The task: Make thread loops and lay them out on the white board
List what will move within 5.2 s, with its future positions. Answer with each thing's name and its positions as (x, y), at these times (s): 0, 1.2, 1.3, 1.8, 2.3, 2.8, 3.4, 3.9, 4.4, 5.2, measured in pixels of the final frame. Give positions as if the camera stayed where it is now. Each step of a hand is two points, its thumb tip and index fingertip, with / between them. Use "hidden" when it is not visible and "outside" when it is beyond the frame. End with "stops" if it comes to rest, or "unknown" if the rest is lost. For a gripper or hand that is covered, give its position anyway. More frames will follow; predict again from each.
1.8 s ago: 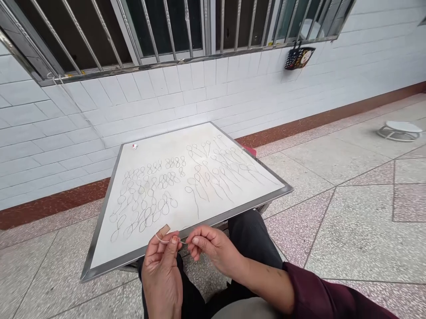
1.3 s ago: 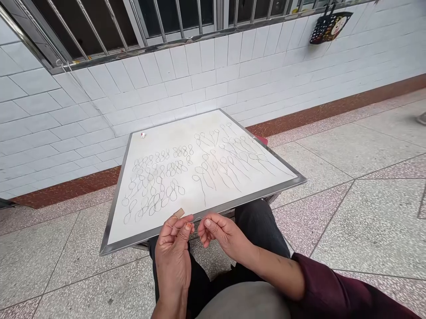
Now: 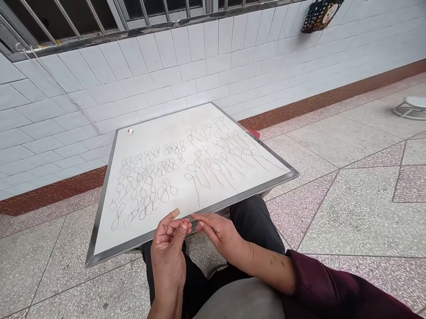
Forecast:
thin brown thread: (190, 222) (198, 218) (198, 219) (196, 221) (196, 222) (194, 222) (195, 223) (192, 224) (189, 225) (190, 231)
left hand: (186, 221)/(177, 212) (192, 221)/(187, 215) (189, 221)/(186, 214) (193, 221)/(189, 217) (195, 222)/(192, 221) (197, 223)/(192, 226) (197, 222)/(189, 213) (190, 219)/(173, 206) (186, 220)/(171, 207) (181, 220)/(169, 211)
right hand: (199, 224)/(189, 218) (204, 219)/(205, 221) (204, 219)/(205, 221) (202, 226)/(200, 228) (201, 226)/(200, 231) (199, 227)/(202, 230) (197, 228)/(206, 226) (194, 229)/(200, 231) (197, 234)/(191, 235) (203, 244)/(196, 248)

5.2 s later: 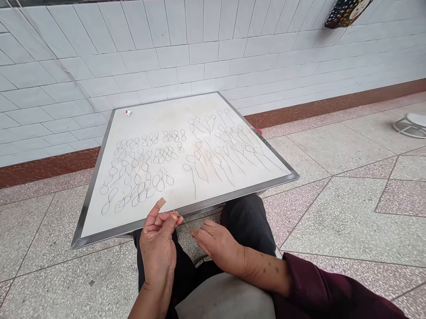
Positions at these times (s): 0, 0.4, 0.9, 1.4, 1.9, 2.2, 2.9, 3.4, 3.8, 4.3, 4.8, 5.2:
thin brown thread: (185, 223) (184, 215) (186, 217) (190, 216) (195, 218) (195, 218) (197, 219) (197, 217) (194, 223) (194, 227) (193, 222) (192, 219)
left hand: (177, 211)/(164, 200) (186, 215)/(174, 201) (188, 216)/(176, 203) (198, 222)/(188, 205) (203, 223)/(195, 207) (203, 225)/(196, 209) (203, 227)/(193, 209) (204, 226)/(193, 207) (205, 232)/(186, 205) (204, 233)/(188, 205) (200, 231)/(185, 205) (201, 230)/(186, 206)
right hand: (196, 237)/(189, 240) (194, 231)/(190, 222) (196, 233)/(186, 223) (196, 218)/(195, 215) (200, 215)/(199, 217) (202, 217)/(199, 219) (202, 219)/(204, 220) (202, 217)/(204, 219) (199, 227)/(192, 220) (195, 231)/(195, 235) (197, 222)/(190, 215) (198, 221)/(193, 209)

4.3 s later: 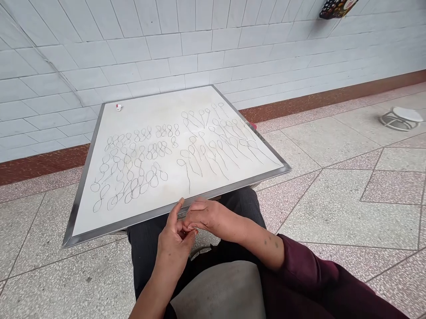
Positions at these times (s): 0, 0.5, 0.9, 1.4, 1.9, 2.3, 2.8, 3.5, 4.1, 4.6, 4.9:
thin brown thread: (187, 222) (186, 217) (185, 214) (186, 215) (188, 216) (187, 214) (188, 214) (186, 215) (198, 205) (199, 203) (200, 208)
left hand: (197, 227)/(181, 200) (193, 225)/(178, 201) (193, 224)/(179, 201) (194, 225)/(182, 203) (195, 226)/(182, 204) (191, 221)/(179, 202) (194, 223)/(183, 202) (193, 220)/(184, 201) (203, 210)/(191, 195) (204, 206)/(192, 190) (205, 211)/(193, 193)
right hand: (188, 225)/(188, 230) (190, 217)/(182, 210) (190, 216)/(186, 204) (195, 212)/(187, 212) (192, 211)/(187, 213) (191, 218)/(191, 215) (192, 214)/(193, 214) (191, 221)/(191, 213) (201, 207)/(202, 206) (204, 203)/(206, 203) (206, 208)/(207, 206)

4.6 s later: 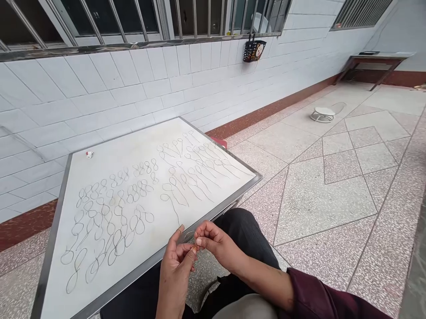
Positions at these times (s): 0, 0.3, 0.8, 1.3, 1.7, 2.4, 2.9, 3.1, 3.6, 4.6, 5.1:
thin brown thread: (192, 241) (193, 247) (190, 270) (185, 271) (185, 255) (187, 258) (190, 263) (187, 265) (185, 266) (183, 272) (183, 272)
left hand: (196, 243)/(183, 227) (198, 248)/(183, 230) (193, 254)/(172, 237) (185, 254)/(169, 241) (190, 256)/(175, 242) (188, 255)/(175, 245) (193, 258)/(183, 244) (186, 257)/(175, 244) (176, 255)/(164, 245) (171, 254)/(159, 244) (169, 256)/(157, 246)
right hand: (196, 241)/(198, 239) (198, 246)/(199, 242) (194, 297)/(193, 287) (186, 284)/(191, 284) (189, 275)/(187, 282) (190, 265)/(187, 274) (192, 270)/(192, 281) (191, 271)/(190, 280) (193, 273)/(185, 276) (196, 284)/(194, 289) (199, 286)/(198, 294)

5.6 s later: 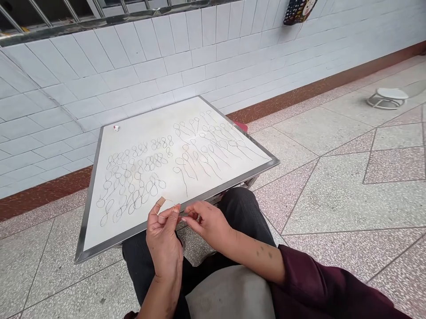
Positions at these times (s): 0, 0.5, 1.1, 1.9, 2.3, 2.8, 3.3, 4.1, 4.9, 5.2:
thin brown thread: (178, 213) (180, 206) (183, 206) (185, 208) (187, 210) (190, 208) (187, 212) (189, 221) (193, 222) (193, 224)
left hand: (177, 207)/(163, 199) (179, 204)/(166, 197) (182, 204)/(171, 197) (183, 205)/(173, 198) (187, 205)/(177, 197) (190, 208)/(179, 196) (180, 205)/(180, 199) (188, 211)/(190, 202) (195, 223)/(189, 204) (196, 224)/(191, 205)
right hand: (184, 219)/(185, 215) (186, 214)/(183, 211) (188, 211)/(183, 212) (190, 212)/(186, 211) (190, 213)/(188, 212) (190, 208)/(193, 211) (189, 213)/(192, 215) (190, 221)/(192, 220) (194, 223)/(194, 223) (192, 224)/(193, 224)

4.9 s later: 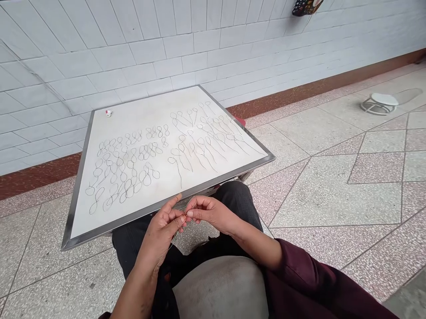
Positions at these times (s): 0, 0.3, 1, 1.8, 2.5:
thin brown thread: (186, 214) (186, 215) (191, 208) (193, 208) (191, 201)
left hand: (188, 214)/(182, 195) (189, 215)/(185, 196) (192, 215)/(183, 196) (192, 223)/(184, 202) (191, 216)/(182, 201)
right hand: (187, 214)/(187, 214) (185, 215)/(186, 215) (186, 206)/(193, 209) (193, 198)/(199, 200) (185, 199)/(192, 200)

